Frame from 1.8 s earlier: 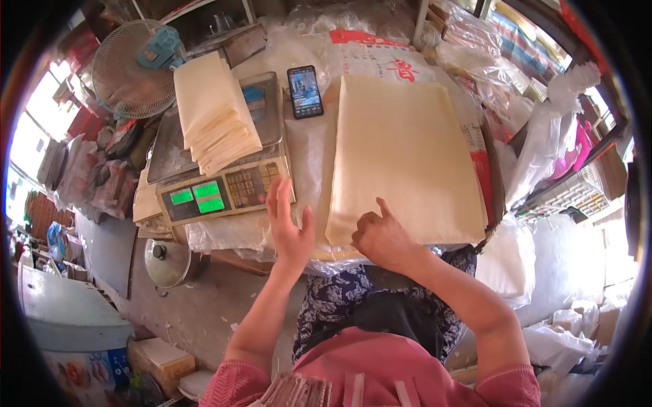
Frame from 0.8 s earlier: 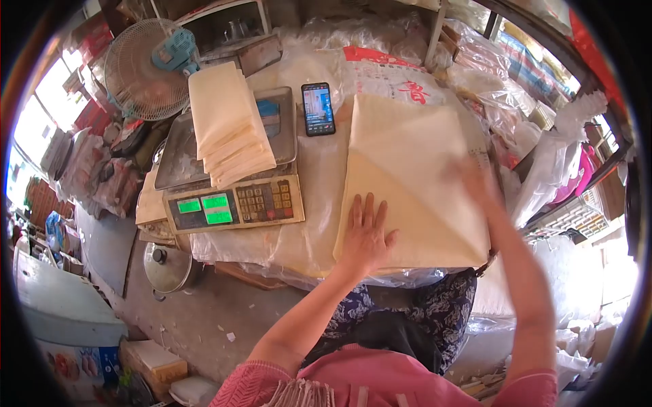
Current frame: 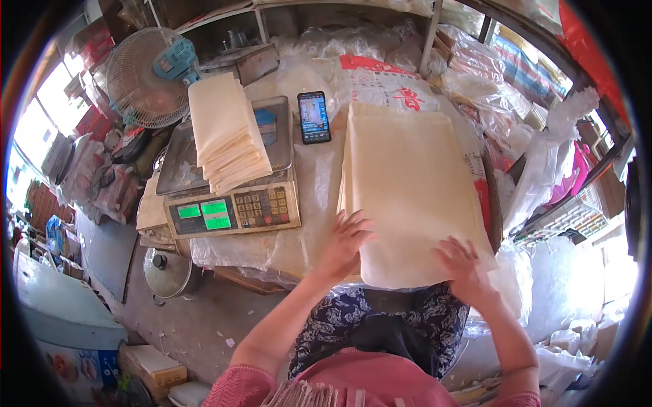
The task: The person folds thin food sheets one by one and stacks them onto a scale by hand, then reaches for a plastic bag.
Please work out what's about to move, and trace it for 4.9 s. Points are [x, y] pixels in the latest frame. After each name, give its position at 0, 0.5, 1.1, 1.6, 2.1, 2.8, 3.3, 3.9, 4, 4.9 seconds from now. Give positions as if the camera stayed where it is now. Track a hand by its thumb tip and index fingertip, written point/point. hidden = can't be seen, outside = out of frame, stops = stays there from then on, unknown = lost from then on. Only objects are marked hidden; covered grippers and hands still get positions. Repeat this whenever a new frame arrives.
thin pale yellow tofu sheet: [413, 198] [417, 195] [407, 191] [404, 190] [401, 186] [399, 208] [396, 201] [412, 196] [413, 189] [408, 193]
left hand: [358, 241]/[371, 226] [347, 204]/[341, 194] [389, 235]/[377, 200] [389, 235]/[376, 198] [356, 222]/[360, 210] [354, 252]/[356, 233] [378, 237]/[372, 205] [380, 197]/[375, 180] stops
right hand: [457, 271]/[441, 254] [475, 219]/[475, 211] [458, 198]/[469, 182] [435, 221]/[438, 200] [417, 230]/[423, 205] [442, 255]/[440, 247] [426, 239]/[437, 197] [448, 208]/[458, 206] [447, 207]/[459, 188] [431, 209]/[435, 188]

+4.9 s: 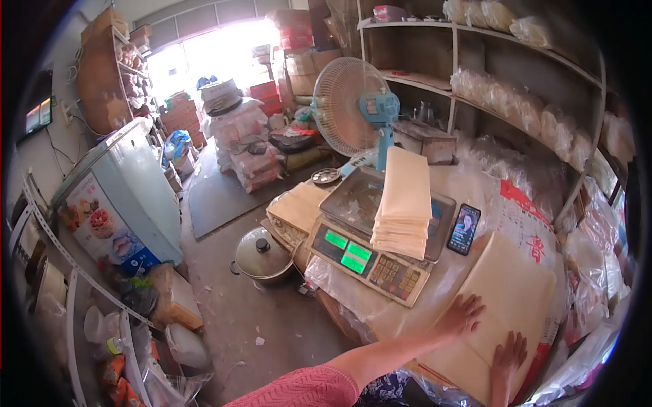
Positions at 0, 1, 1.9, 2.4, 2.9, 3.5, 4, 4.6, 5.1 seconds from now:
thin pale yellow tofu sheet: [494, 328] [492, 327] [495, 340] [410, 179] stops
thin pale yellow tofu sheet: [509, 285] [509, 285] [509, 285] [509, 285] [497, 322] [498, 320] [501, 318] [502, 325] [501, 327]
left hand: [477, 323]/[482, 305] [475, 323]/[481, 306] [473, 358]/[472, 339] [406, 196]/[395, 167] [422, 297]/[424, 274] [418, 339]/[430, 328] [431, 355]/[439, 345] stops
right hand: [501, 350]/[514, 334] [501, 351]/[513, 336] [497, 353]/[516, 340] [472, 348]/[481, 330] [443, 364]/[445, 358] [465, 347]/[464, 347] [441, 367]/[452, 349] unknown

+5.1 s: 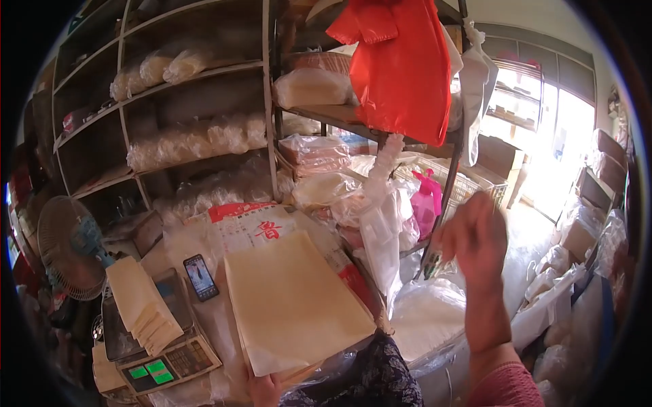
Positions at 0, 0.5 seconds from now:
right hand: [487, 204]/[470, 224] [475, 197]/[470, 191]

